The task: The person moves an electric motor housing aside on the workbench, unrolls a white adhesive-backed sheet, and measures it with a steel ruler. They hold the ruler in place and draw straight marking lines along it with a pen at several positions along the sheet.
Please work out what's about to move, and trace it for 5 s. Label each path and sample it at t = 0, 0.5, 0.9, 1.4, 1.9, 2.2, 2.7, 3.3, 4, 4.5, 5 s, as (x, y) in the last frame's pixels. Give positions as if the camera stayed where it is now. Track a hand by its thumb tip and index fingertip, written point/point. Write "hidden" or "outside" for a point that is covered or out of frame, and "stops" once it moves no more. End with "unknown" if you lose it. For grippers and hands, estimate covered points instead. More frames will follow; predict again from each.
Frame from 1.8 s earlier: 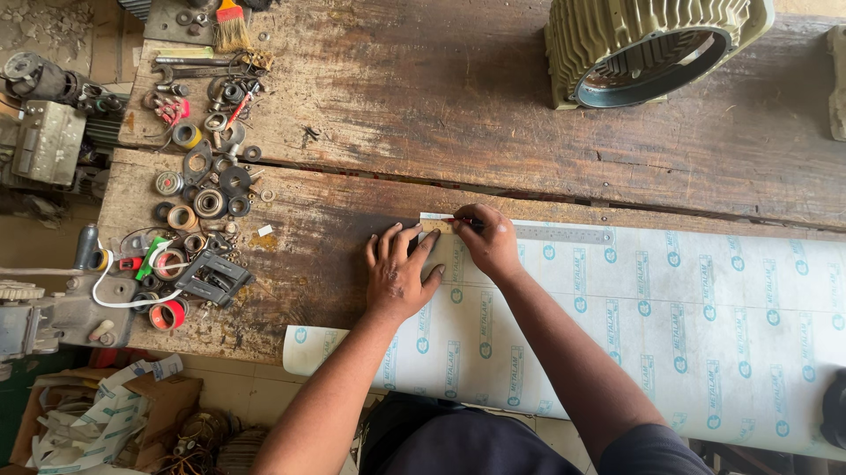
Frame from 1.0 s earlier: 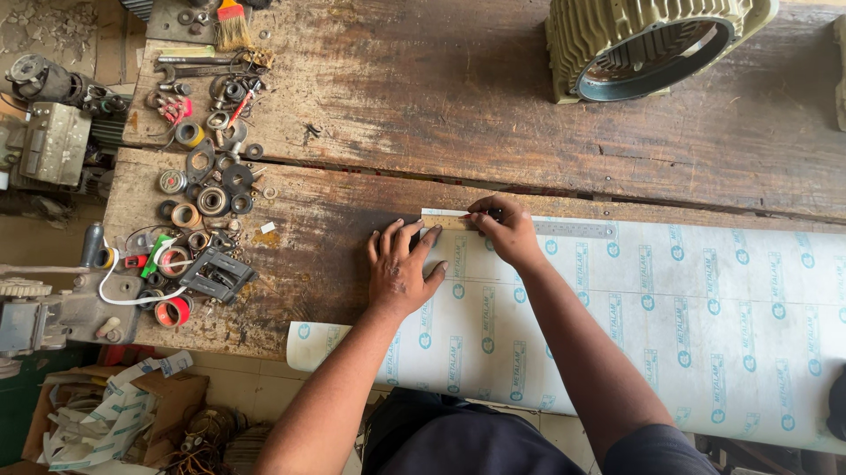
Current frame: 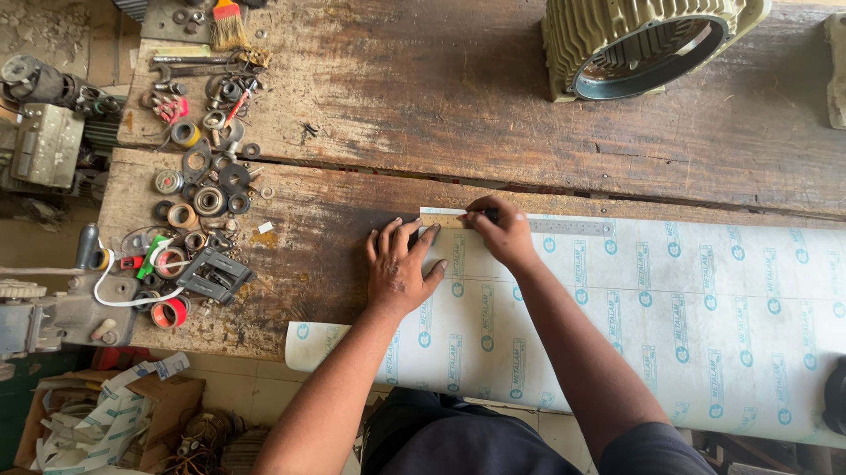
black pen: (484, 214) (485, 212) (485, 212) (492, 213) (496, 223) (504, 219) (510, 217) (506, 217) (517, 224) (524, 227) (524, 220)
right hand: (468, 210)/(467, 206) (466, 210)/(468, 205) (466, 209)/(469, 205) (472, 208)/(473, 203) (478, 221)/(480, 215) (488, 217)/(485, 213) (495, 212)/(493, 209) (491, 213)/(491, 210) (501, 224)/(502, 221) (512, 226)/(511, 222) (511, 220)/(511, 216)

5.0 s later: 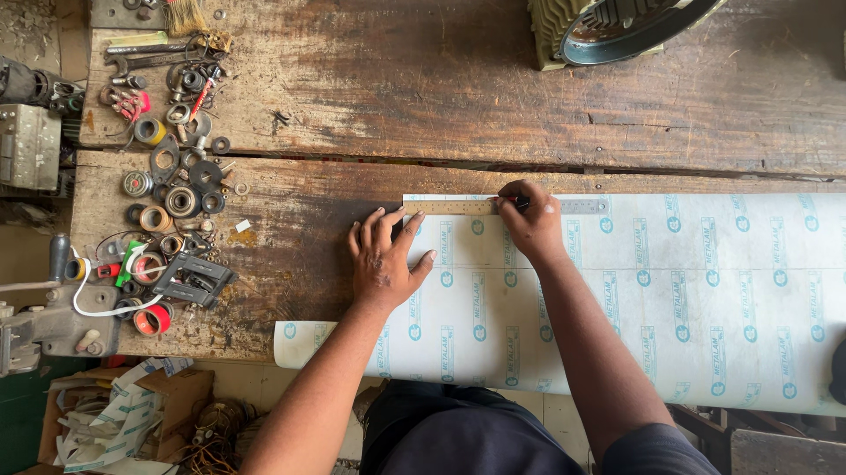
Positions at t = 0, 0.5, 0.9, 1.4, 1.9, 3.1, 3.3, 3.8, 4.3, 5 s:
black pen: (516, 199) (514, 199) (530, 204) (532, 205) (538, 205) (537, 202) (538, 202) (551, 200) (548, 208) (560, 206)
right hand: (502, 199)/(502, 195) (502, 197)/(501, 192) (515, 199)/(514, 196) (516, 204)/(515, 199) (524, 205)/(523, 200) (523, 200)/(523, 196) (524, 198)/(522, 194) (536, 193)/(535, 190) (533, 205)/(533, 202) (549, 205)/(548, 200)

